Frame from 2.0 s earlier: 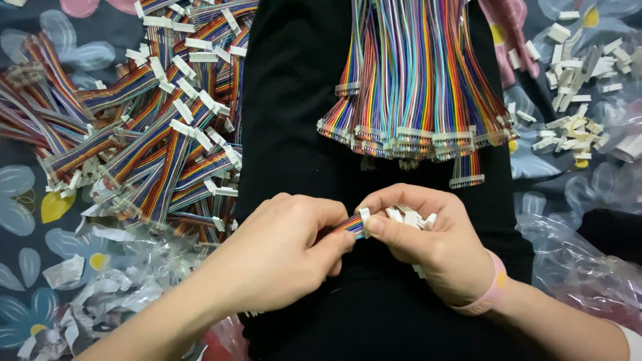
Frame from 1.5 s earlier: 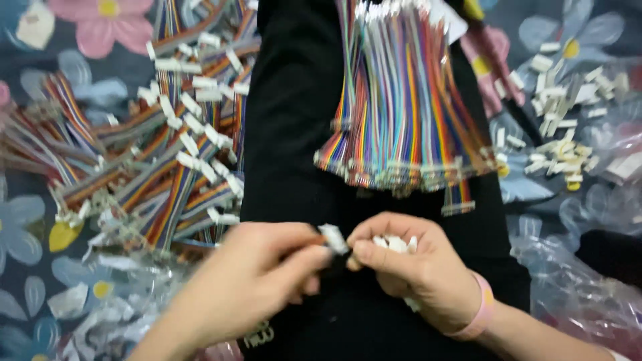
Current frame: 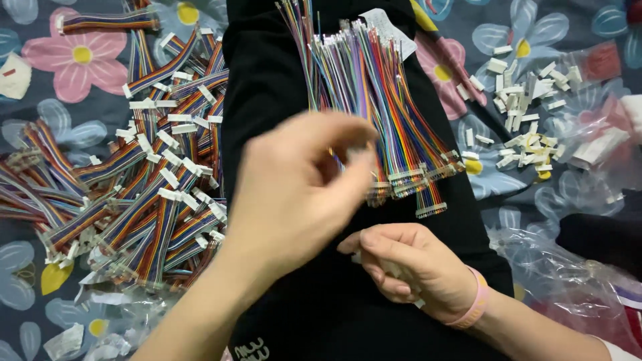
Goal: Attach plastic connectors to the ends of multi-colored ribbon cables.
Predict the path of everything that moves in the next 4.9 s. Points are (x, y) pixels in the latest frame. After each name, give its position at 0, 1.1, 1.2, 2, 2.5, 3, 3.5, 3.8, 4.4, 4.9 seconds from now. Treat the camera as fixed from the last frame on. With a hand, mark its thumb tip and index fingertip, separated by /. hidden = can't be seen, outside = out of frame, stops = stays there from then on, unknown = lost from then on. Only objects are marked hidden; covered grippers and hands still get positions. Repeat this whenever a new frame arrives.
rainbow ribbon cable: hidden (373, 197) (376, 187) (333, 199) (298, 217) (311, 308) (305, 304) (290, 292) (295, 307) (304, 301)
handful of white plastic connectors: (393, 269) (404, 273) (401, 276) (394, 270) (382, 269) (417, 242) (404, 248) (392, 252) (389, 252) (385, 244)
left hand: (364, 157)/(377, 147) (369, 225)/(350, 244) (374, 215)/(363, 235) (348, 217)/(363, 203) (277, 162)/(303, 150) (362, 263)/(363, 281) (354, 256)/(358, 267) (325, 243)/(339, 252) (337, 276)/(351, 281) (349, 283)/(360, 289)
right hand: (365, 236)/(340, 252) (357, 276)/(399, 305) (361, 282)/(391, 306) (348, 281)/(335, 289) (343, 293)/(321, 283) (361, 236)/(347, 244) (367, 211)/(336, 239) (379, 239)/(359, 239) (355, 274)/(349, 265) (354, 249)/(349, 255)

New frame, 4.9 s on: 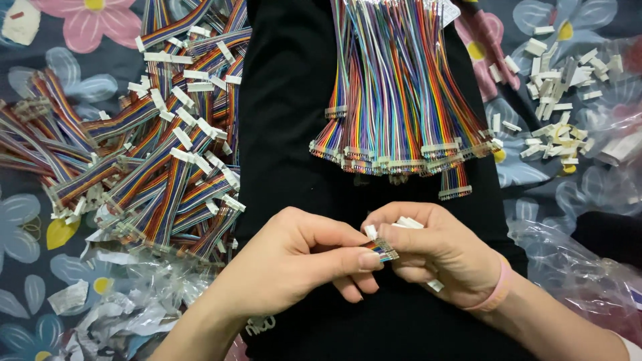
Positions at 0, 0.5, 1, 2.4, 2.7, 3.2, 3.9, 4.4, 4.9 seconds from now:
rainbow ribbon cable: (326, 276) (310, 287) (304, 282) (290, 282) (292, 281) (301, 279) (297, 281) (296, 281) (361, 242)
handful of white plastic connectors: (409, 226) (422, 231) (421, 231) (415, 238) (416, 238) (413, 236) (420, 239) (422, 242) (421, 232)
white plastic connector: (371, 233) (379, 241) (380, 248) (373, 253) (372, 254) (373, 250) (376, 252) (375, 253) (376, 237)
left hand: (376, 261)/(385, 269) (370, 269)/(370, 284) (369, 265)/(360, 282) (357, 268)/(349, 285) (361, 264)/(348, 282) (364, 261)/(355, 280) (367, 261)/(353, 283) (366, 262)/(350, 283) (369, 251)/(354, 279)
right hand: (376, 228)/(369, 235) (387, 247)/(375, 241) (388, 250)/(373, 243) (378, 254)/(366, 249) (377, 258)/(370, 252) (375, 251)/(368, 248) (381, 255)/(374, 250) (379, 257)/(373, 251) (379, 240)/(376, 241)

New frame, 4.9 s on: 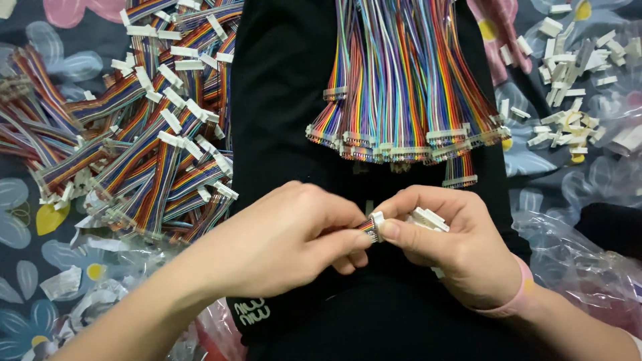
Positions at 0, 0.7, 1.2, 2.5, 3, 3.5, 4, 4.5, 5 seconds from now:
rainbow ribbon cable: (363, 230) (355, 239) (357, 236) (351, 233) (350, 231) (262, 165) (203, 174) stops
rainbow ribbon cable: hidden hidden hidden hidden hidden hidden hidden (431, 99) (392, 117)
handful of white plastic connectors: (426, 221) (419, 221) (419, 223) (410, 224) (411, 221) (418, 207) (432, 229) (465, 225) (436, 229)
white plastic connector: (378, 225) (374, 231) (371, 228) (365, 225) (365, 226) (274, 147) (221, 119) stops
left hand: (372, 240)/(354, 268) (358, 234)/(334, 264) (357, 241)/(340, 277) (355, 225)/(339, 265) (347, 239)/(324, 245) (261, 162)/(273, 190) (468, 125)/(454, 83) (412, 187)/(413, 174) (406, 216)/(412, 193)
right hand: (381, 228)/(378, 229) (378, 231)/(374, 232) (376, 228)/(373, 228) (366, 227)/(364, 226) (368, 227)/(362, 228) (372, 206)/(374, 216) (406, 189)/(409, 227) (434, 180)/(459, 227) (389, 225)/(403, 256)

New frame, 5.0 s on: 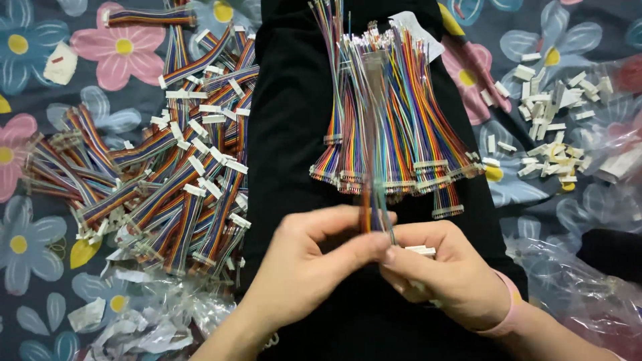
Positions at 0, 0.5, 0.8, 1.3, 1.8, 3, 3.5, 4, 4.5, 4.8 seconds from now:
rainbow ribbon cable: (375, 160) (342, 173) (319, 181) (346, 280) (341, 284) (324, 267) (332, 295) (316, 280) (314, 281) (309, 278)
handful of white plastic connectors: (420, 254) (410, 251) (405, 253) (445, 224) (440, 228) (417, 228) (427, 241) (434, 229) (428, 232) (425, 236)
white plastic connector: hidden hidden hidden hidden hidden hidden (379, 252) (400, 249) (392, 250) (391, 253)
left hand: (387, 242)/(395, 223) (372, 212)/(386, 205) (293, 122)/(314, 105) (396, 246)/(400, 256) (393, 245)/(400, 256) (366, 235)/(375, 253) (388, 292)/(397, 298) (380, 265)/(377, 279) (377, 266)/(367, 281) (374, 266)/(364, 281)
right hand: (379, 251)/(394, 279) (370, 256)/(370, 276) (365, 256)/(342, 261) (396, 213)/(378, 236) (393, 219)/(372, 224) (398, 226)/(362, 187) (384, 261)/(381, 266) (406, 249)/(395, 247) (398, 252)/(384, 247) (399, 255)/(385, 248)

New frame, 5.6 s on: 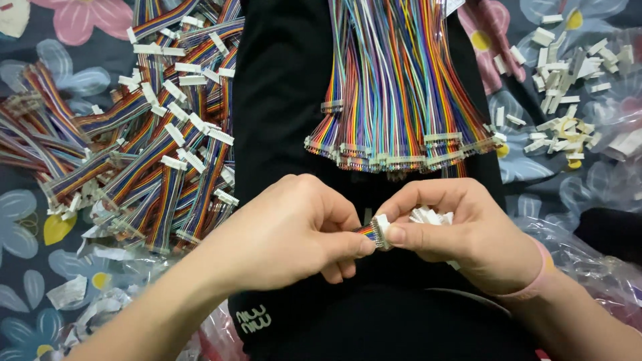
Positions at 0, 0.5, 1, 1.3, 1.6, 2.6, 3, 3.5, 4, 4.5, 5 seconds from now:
rainbow ribbon cable: (365, 235) (365, 224) (363, 230) (361, 227) (355, 235) (361, 238) (356, 240) (356, 233) (352, 232) (272, 218) (187, 204)
handful of white plastic connectors: (430, 217) (424, 214) (424, 216) (420, 218) (413, 228) (423, 223) (414, 231) (412, 228) (408, 226) (417, 234) (434, 228)
white plastic connector: (383, 230) (379, 220) (378, 223) (374, 222) (367, 230) (377, 229) (371, 235) (370, 228) (364, 226) (291, 194) (212, 160)
left hand: (375, 247)/(352, 268) (379, 237)/(363, 255) (371, 237)/(350, 267) (368, 236)/(360, 261) (356, 236)/(337, 269) (362, 240)/(332, 268) (357, 235)/(334, 268) (361, 231)/(341, 245) (357, 233)/(337, 247) (272, 144)/(243, 92) (430, 148)/(412, 135)
right hand: (386, 233)/(381, 227) (381, 224)/(377, 220) (382, 226)/(378, 222) (376, 224)/(375, 226) (365, 234)/(369, 235) (380, 229)/(383, 233) (369, 239)/(373, 241) (370, 232)/(371, 233) (367, 230)/(366, 229) (389, 190)/(372, 218) (435, 175)/(389, 202)

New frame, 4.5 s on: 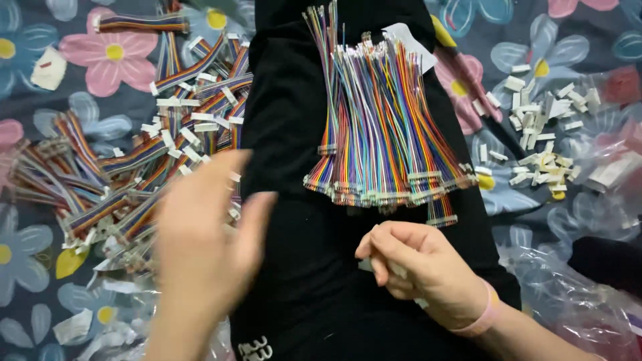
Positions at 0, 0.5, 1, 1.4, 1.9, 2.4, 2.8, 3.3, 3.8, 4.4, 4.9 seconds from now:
rainbow ribbon cable: (270, 261) (196, 250) stops
rainbow ribbon cable: hidden hidden (366, 168) (339, 187) (343, 190) (310, 204) (322, 298) (325, 309) (360, 291) stops
handful of white plastic connectors: (401, 271) (414, 264) (422, 270) (409, 292) (404, 265) (400, 273) (422, 271) (415, 246) (396, 270) (407, 264) (410, 262)
white plastic connector: (285, 238) (218, 211) stops
left hand: (268, 197)/(245, 158) (395, 198)/(383, 187) (381, 260)/(390, 238) (357, 231)/(351, 260) (372, 246)/(382, 228) (289, 161)/(310, 159) (373, 253)/(373, 271) (372, 262)/(374, 275) (360, 300)/(375, 304) (358, 299)/(369, 305) (362, 303)/(362, 314)
right hand: (374, 231)/(361, 258) (410, 217)/(374, 242) (399, 223)/(406, 253) (387, 247)/(356, 280) (367, 261)/(362, 275) (359, 275)/(348, 282) (395, 223)/(419, 275) (367, 236)/(355, 243) (368, 242)/(357, 245) (368, 269)/(349, 273) (374, 278)/(363, 272)

